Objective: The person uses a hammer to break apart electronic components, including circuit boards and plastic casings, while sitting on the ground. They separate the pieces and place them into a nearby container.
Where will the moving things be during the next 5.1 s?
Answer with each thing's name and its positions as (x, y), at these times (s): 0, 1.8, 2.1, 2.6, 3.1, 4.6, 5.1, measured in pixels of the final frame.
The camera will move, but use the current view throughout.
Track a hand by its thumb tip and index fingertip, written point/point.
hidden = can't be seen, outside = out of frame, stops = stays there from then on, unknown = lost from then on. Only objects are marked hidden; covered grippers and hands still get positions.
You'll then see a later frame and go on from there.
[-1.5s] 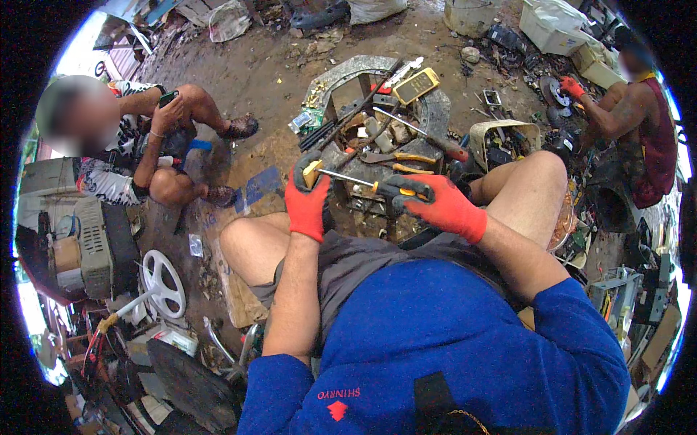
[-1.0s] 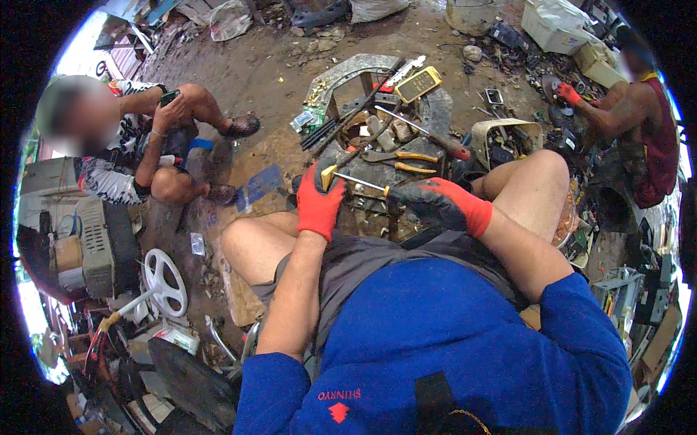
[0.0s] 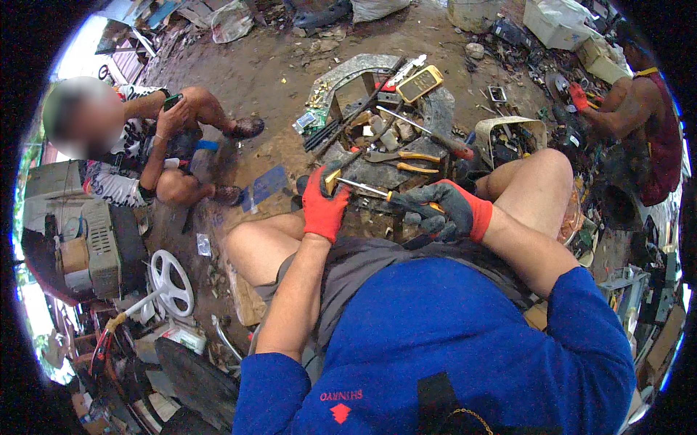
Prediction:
small yellow plastic casing with circuit board: (332, 181) (334, 179) (339, 182) (344, 186) (344, 192) (325, 183) (323, 182)
left hand: (348, 185)/(327, 165) (346, 184)/(323, 168) (352, 187)/(329, 169) (353, 190)/(333, 173) (356, 194)/(336, 175) (337, 185)/(316, 168) (337, 189)/(313, 165)
right hand: (415, 196)/(396, 200) (411, 214)/(397, 201) (415, 209)/(408, 187) (418, 207)/(406, 177) (419, 220)/(409, 194) (411, 217)/(400, 190) (413, 210)/(405, 180)

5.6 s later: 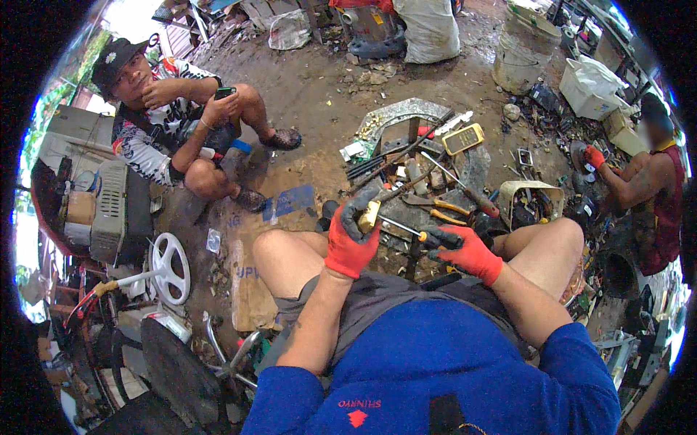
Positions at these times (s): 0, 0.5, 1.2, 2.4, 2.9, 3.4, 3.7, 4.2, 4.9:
small yellow plastic casing with circuit board: (369, 215) (362, 210) (369, 219) (370, 219) (369, 230) (369, 225) (350, 200) (373, 210) (381, 214)
black and orange screwdriver: (423, 236) (420, 237) (429, 242) (429, 237) (423, 246) (426, 244) (450, 222) (458, 179) (484, 174)
left hand: (374, 222)/(360, 204) (372, 217)/(358, 198) (373, 228)/(361, 204) (380, 226)/(365, 202) (378, 234)/(365, 209) (376, 227)/(363, 209) (363, 206)/(341, 183) (379, 221)/(355, 192) (387, 221)/(368, 194)
right hand: (437, 258)/(432, 232) (440, 251)/(425, 235) (439, 263)/(427, 244) (445, 264)/(430, 247) (436, 277)/(427, 251) (435, 268)/(427, 241) (446, 243)/(443, 214) (461, 207)/(465, 180) (492, 186)/(495, 169)

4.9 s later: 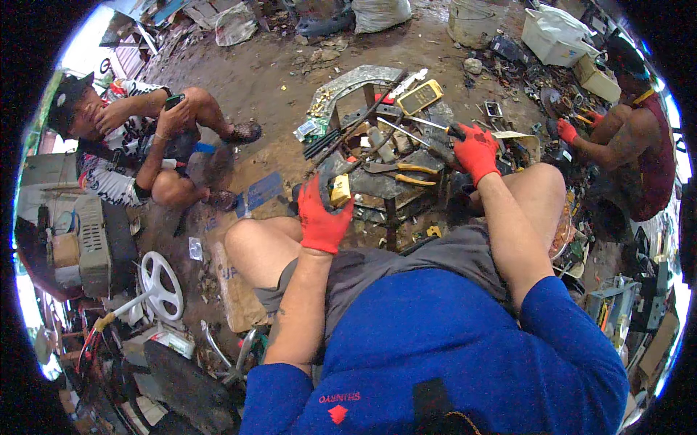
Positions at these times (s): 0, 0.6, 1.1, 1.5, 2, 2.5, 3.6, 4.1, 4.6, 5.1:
small yellow plastic casing with circuit board: (341, 189) (344, 185) (335, 185) (332, 183) (323, 176) (336, 177) (366, 186) (362, 173) (356, 176) (342, 183)
black and orange screwdriver: (448, 129) (441, 130) (433, 129) stops
yellow-handled pliers: (401, 171) (401, 171) (401, 171) (392, 167) (397, 168) (403, 179) (427, 117) (434, 120) (440, 122) (440, 122)
left hand: (349, 195)/(323, 171) (353, 193)/(330, 169) (346, 192)/(321, 170) (340, 191)/(319, 170) (331, 189)/(314, 171) (336, 190)/(330, 176) (367, 197)/(353, 177) (356, 188)/(341, 168) (353, 190)/(338, 171) (348, 191)/(330, 172)
right hand: (459, 141)/(460, 124) (449, 142)/(449, 126) (441, 140)/(444, 119) (412, 193)/(397, 169) (414, 195)/(403, 163) (411, 197)/(406, 163) (444, 129)/(433, 107) (446, 102)/(443, 77) (517, 198)/(510, 200) (457, 230)/(454, 231)

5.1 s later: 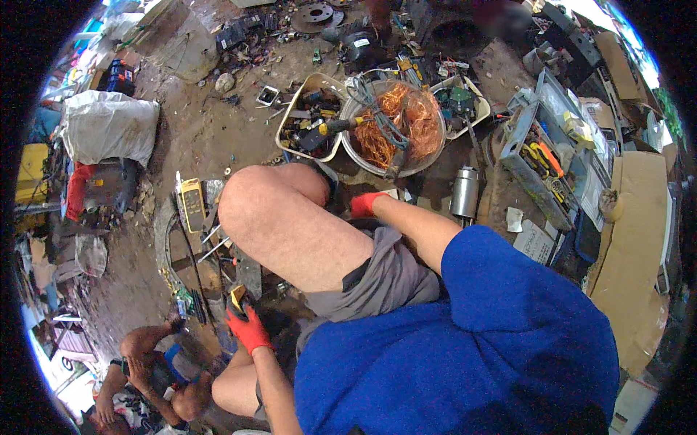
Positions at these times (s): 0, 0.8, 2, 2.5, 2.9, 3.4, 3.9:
small yellow plastic casing with circuit board: (237, 296) (242, 280) (242, 275) (245, 275) (241, 285) (246, 276) (247, 272)
claw hammer: (396, 162) hidden (401, 141) (405, 139) (382, 146) (397, 155) (395, 154)
left hand: (245, 298)/(224, 298) (252, 283)/(231, 278) stops
right hand: (354, 211)/(355, 211) (389, 160)/(396, 150) (430, 150)/(429, 140) (431, 138)/(436, 123) (426, 144)/(433, 136) (436, 153)/(436, 126) (420, 157)/(427, 133)

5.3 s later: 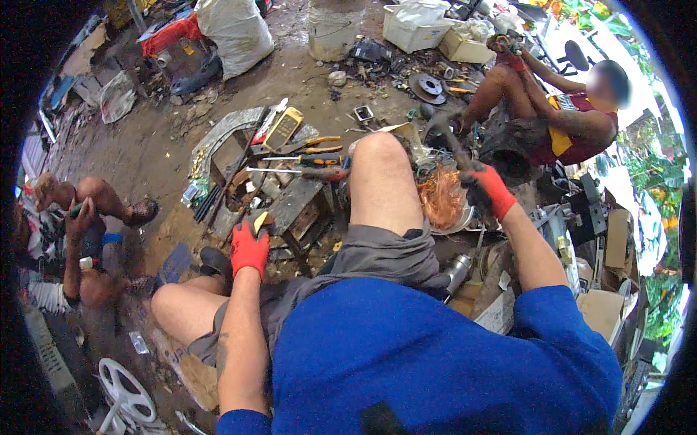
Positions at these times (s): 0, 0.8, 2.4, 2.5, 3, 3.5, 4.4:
small yellow plastic casing with circuit board: (261, 222) (264, 224) (257, 227) (257, 227) (257, 227) (257, 226) (256, 235)
claw hammer: (461, 156) (496, 137) (285, 220) (285, 222) (282, 223) (288, 228) (291, 222)
left hand: (266, 232)/(246, 219) (267, 232)/(245, 222) (264, 241)/(243, 227) (264, 241)/(243, 228) (263, 243)/(245, 230) (262, 241)/(244, 228) (256, 236)/(259, 235)
right hand: (464, 175)/(461, 173) (505, 139)/(489, 131) (312, 244)/(310, 230) stops

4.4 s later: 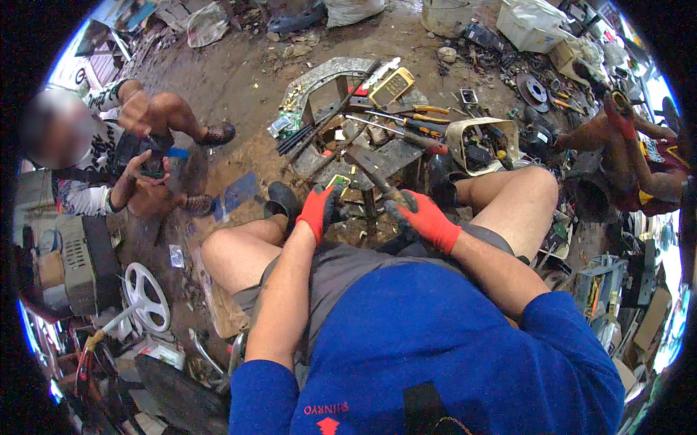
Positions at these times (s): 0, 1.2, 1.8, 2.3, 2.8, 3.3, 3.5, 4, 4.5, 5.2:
small yellow plastic casing with circuit board: (338, 185) hidden (340, 181) (330, 185) (327, 176) (360, 180) (363, 186) (374, 195) (353, 184) (357, 171)
claw hammer: (379, 182) (371, 190) (376, 192) (383, 174) (383, 166) (374, 156) stops
left hand: (337, 185)/(340, 185) (349, 189)/(323, 173) (348, 191)/(323, 174) (337, 195)/(318, 177) (341, 191)/(319, 164) (358, 201)/(348, 168) (359, 207)/(356, 173) (366, 211)/(364, 174) (357, 202)/(352, 170) (348, 188)/(340, 164)
right hand: (393, 208)/(395, 196) (387, 211)/(394, 195) (391, 211)/(398, 197) (396, 196)/(410, 180) (399, 193)/(411, 168) (378, 188)/(378, 170) (378, 190)/(376, 176) (376, 192)/(370, 183) (376, 197)/(363, 188) (377, 181)/(359, 174)

